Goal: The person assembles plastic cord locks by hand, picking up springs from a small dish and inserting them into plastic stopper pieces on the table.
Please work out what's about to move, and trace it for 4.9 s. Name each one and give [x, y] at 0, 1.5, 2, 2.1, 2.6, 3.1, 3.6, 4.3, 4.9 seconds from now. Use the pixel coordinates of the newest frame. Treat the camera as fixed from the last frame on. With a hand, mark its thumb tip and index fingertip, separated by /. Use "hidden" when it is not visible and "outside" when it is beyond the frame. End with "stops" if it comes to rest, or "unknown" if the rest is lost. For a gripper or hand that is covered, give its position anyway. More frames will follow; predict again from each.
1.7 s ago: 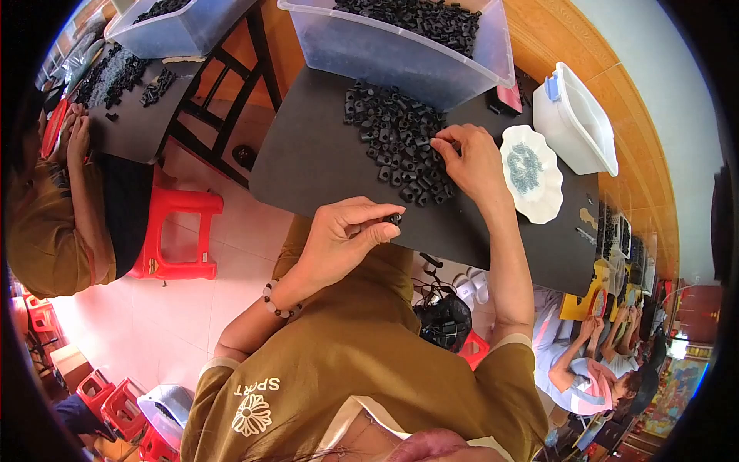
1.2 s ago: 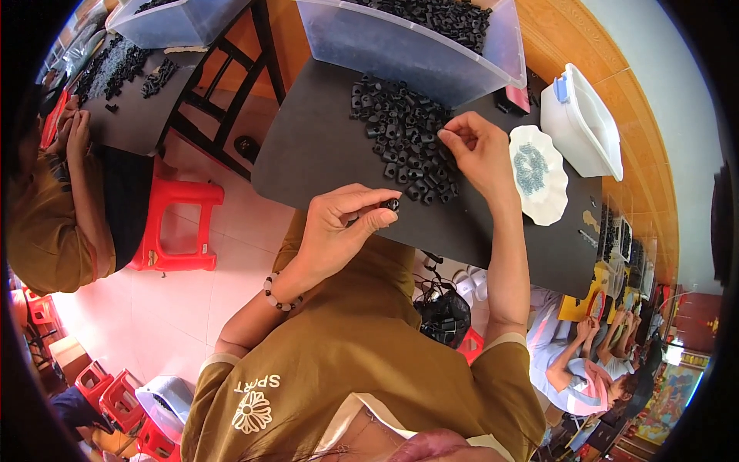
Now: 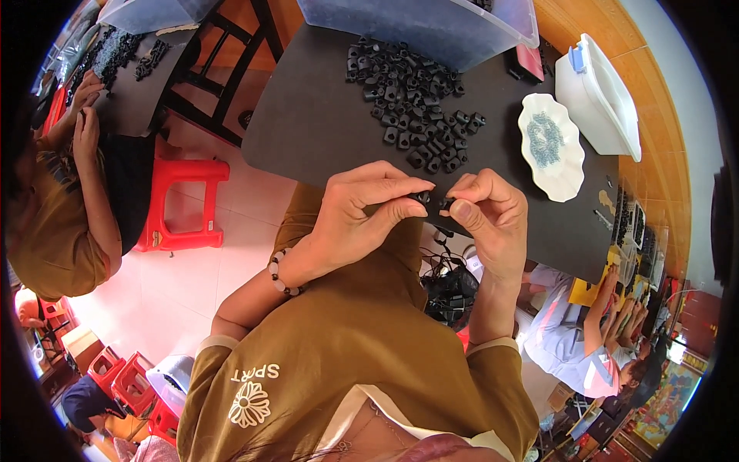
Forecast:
black cord lock body: [423, 198] [425, 205] [437, 216] [438, 219] [434, 206] [450, 172] hidden hidden hidden
black cord lock plunger: [446, 204] [432, 203] [446, 217] [447, 220] [442, 207] [457, 173] hidden hidden hidden
black cord lock body: hidden hidden hidden hidden hidden [483, 121] [483, 121] [480, 117] [442, 166]
left hand: [421, 212]/[430, 185] [411, 215]/[424, 192] [433, 226]/[445, 199] [431, 229]/[446, 204] [426, 217]/[438, 195] [420, 191]/[425, 175] [402, 172]/[404, 169] [403, 176]/[404, 172] [424, 181]/[438, 149]
right hand: [450, 207]/[451, 202] [430, 206]/[436, 203] [475, 203]/[411, 203] [474, 206]/[413, 206] [460, 194]/[414, 191] [465, 169]/[460, 175] [616, 80]/[609, 79] [484, 124]/[485, 112] [431, 175]/[435, 160]

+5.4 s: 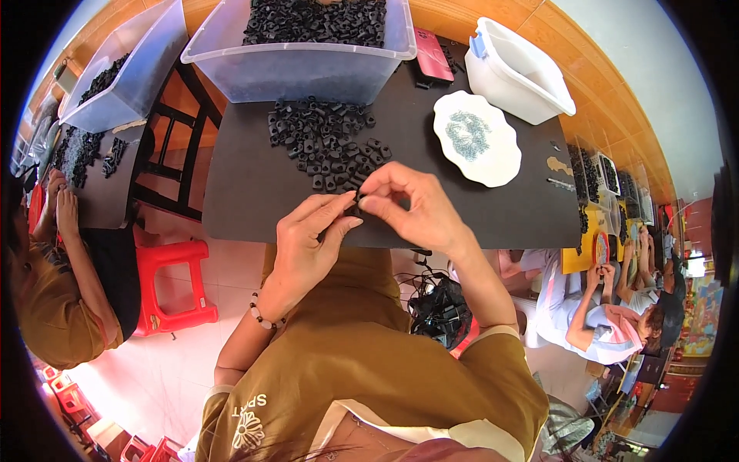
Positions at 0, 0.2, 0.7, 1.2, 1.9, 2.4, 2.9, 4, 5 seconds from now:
black cord lock body: [357, 199] [339, 206] [326, 197] [327, 199] [355, 212] [350, 232] [322, 219] [313, 209] [314, 212]
small metal spring: hidden hidden hidden [491, 132] [389, 202] [362, 220] hidden hidden hidden
left hand: [352, 218]/[353, 193] [339, 215]/[340, 196] [327, 207]/[327, 188] [329, 209]/[328, 189] [358, 219]/[359, 199] [357, 232]/[360, 214] [337, 223]/[335, 204] [328, 216]/[325, 197] [329, 218]/[327, 199]
right hand: [367, 203]/[368, 194] [463, 134]/[462, 134] [495, 132]/[496, 130] [498, 129]/[495, 133] [406, 195]/[405, 198] [370, 221]/[377, 218] [386, 124]/[388, 123] [355, 127]/[358, 122] [367, 124]/[364, 125]

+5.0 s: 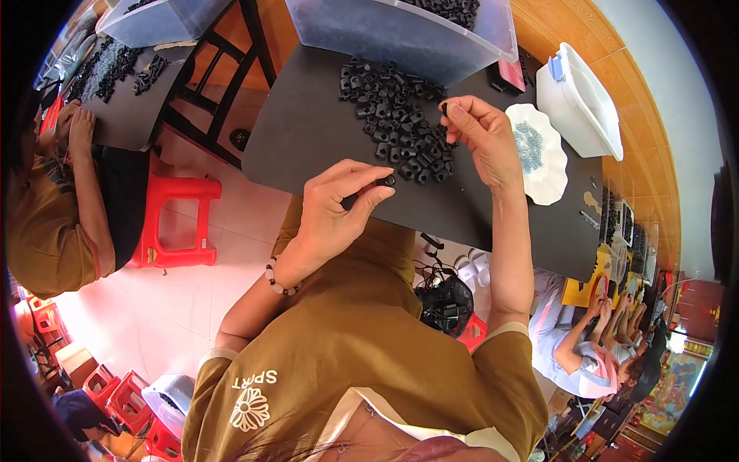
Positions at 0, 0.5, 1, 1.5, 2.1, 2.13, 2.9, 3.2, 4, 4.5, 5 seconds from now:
black cord lock body: [387, 180] [411, 188] [425, 198] [424, 211] [428, 223] [428, 223] [438, 217] [438, 224] [474, 180] hidden hidden
black cord lock plunger: [445, 110] [445, 169] [440, 194] [435, 211] [434, 221] [434, 222] [447, 217] [444, 224] hidden hidden hidden
left hand: [386, 190]/[389, 170] [405, 198]/[414, 179] [416, 206]/[426, 188] [413, 215]/[426, 199] [398, 223]/[427, 210] [397, 224]/[427, 211] [426, 222]/[440, 201] [428, 230]/[445, 208] [420, 209]/[425, 193] [415, 209]/[424, 202] [410, 204]/[421, 198]
right hand: [449, 108]/[442, 108] [451, 168]/[447, 161] [453, 192]/[444, 188] [439, 209]/[440, 208] [431, 221]/[439, 224] [430, 222]/[438, 225] [469, 202]/[421, 204] [460, 210]/[415, 213] [481, 162]/[478, 167] [592, 79]/[589, 78] [461, 144]/[461, 131]

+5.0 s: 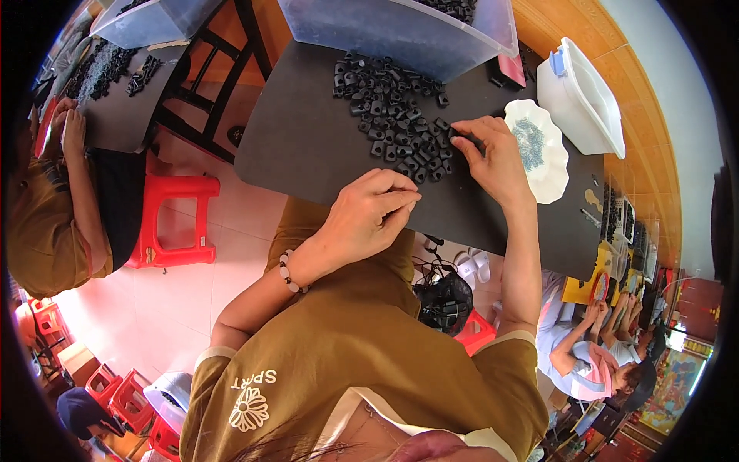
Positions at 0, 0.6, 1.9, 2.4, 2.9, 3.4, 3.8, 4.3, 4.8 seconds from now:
black cord lock body: [451, 132] [449, 134] [407, 187] [412, 193] [411, 196] [409, 200] stops
left hand: [406, 204]/[418, 197] [411, 201]/[417, 192] [406, 193]/[410, 180] [409, 196]/[415, 185] [409, 204]/[414, 188] stops
right hand: [459, 141]/[459, 127] [456, 141]/[458, 132] [463, 185]/[465, 170] [547, 167]/[549, 161] [560, 162]/[559, 162] stops

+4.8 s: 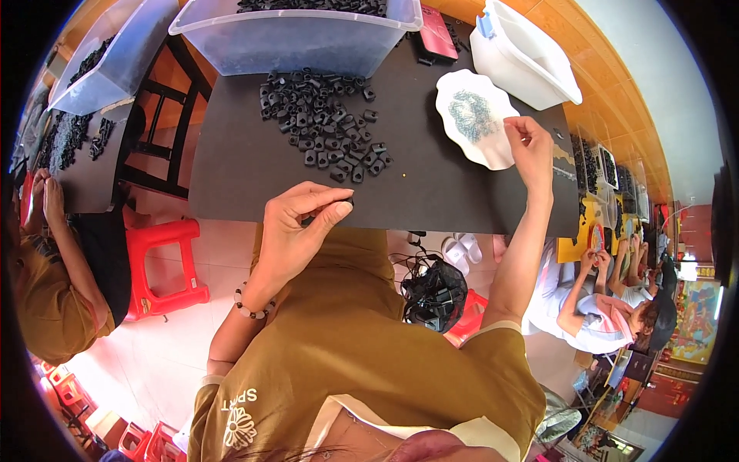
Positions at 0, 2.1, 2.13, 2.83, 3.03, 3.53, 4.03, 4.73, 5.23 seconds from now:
black cord lock body: [348, 199] [349, 210] [348, 209] [327, 196] [329, 197] [331, 197] [331, 198] [353, 207] [357, 214]
small metal spring: [506, 122] [355, 210] [353, 209] [332, 196] [334, 196] [336, 197] hidden hidden hidden
black cord lock plunger: hidden hidden hidden hidden hidden hidden [369, 121] [372, 208] [369, 212]
left hand: [347, 207]/[351, 191] [346, 219]/[352, 200] [344, 218]/[351, 200] [326, 204]/[331, 189] [327, 206]/[332, 191] [331, 208]/[335, 191] [331, 207]/[334, 188] [352, 220]/[354, 196] [353, 223]/[354, 202]
right hand: [509, 128]/[508, 124] [392, 126]/[394, 127] [395, 116]/[396, 117] [387, 91]/[384, 85] [365, 95]/[364, 92] [359, 98]/[358, 92] [373, 117]/[370, 115] [377, 209]/[378, 199] [371, 213]/[374, 207]

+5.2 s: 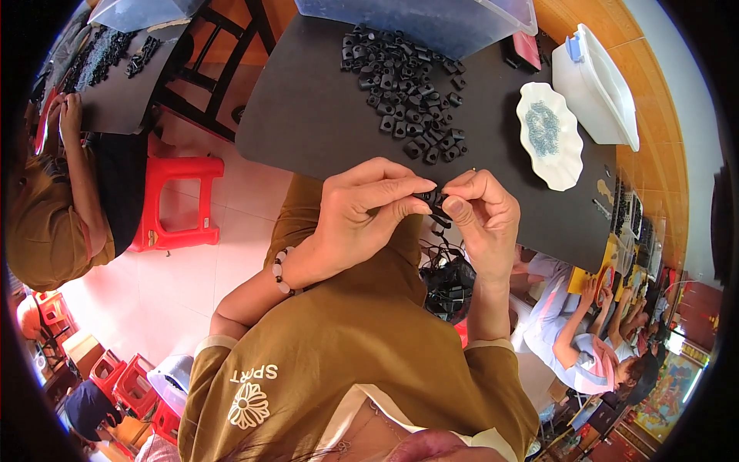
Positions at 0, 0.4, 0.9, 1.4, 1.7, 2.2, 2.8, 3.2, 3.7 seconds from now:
black cord lock body: [428, 198] [429, 213] [425, 212] [438, 206] [438, 219] [434, 224] [423, 194] [430, 197] [602, 93]
black cord lock plunger: [440, 199] [438, 214] [442, 211] [448, 208] [448, 220] [444, 225] [438, 189] [440, 196] [606, 96]
left hand: [420, 205]/[429, 185] [411, 211]/[432, 197] [400, 206]/[426, 197] [427, 212]/[440, 194] [429, 221]/[444, 200] [427, 232]/[441, 209] [420, 211]/[427, 159] [427, 210]/[441, 169] [413, 182]/[416, 174]
right hand: [441, 201]/[446, 195] [433, 217]/[443, 216] [426, 208]/[437, 212] [459, 208]/[436, 186] [467, 223]/[413, 201] [462, 226]/[412, 208] [470, 189]/[434, 188] [449, 190]/[436, 184] [612, 100]/[609, 101]

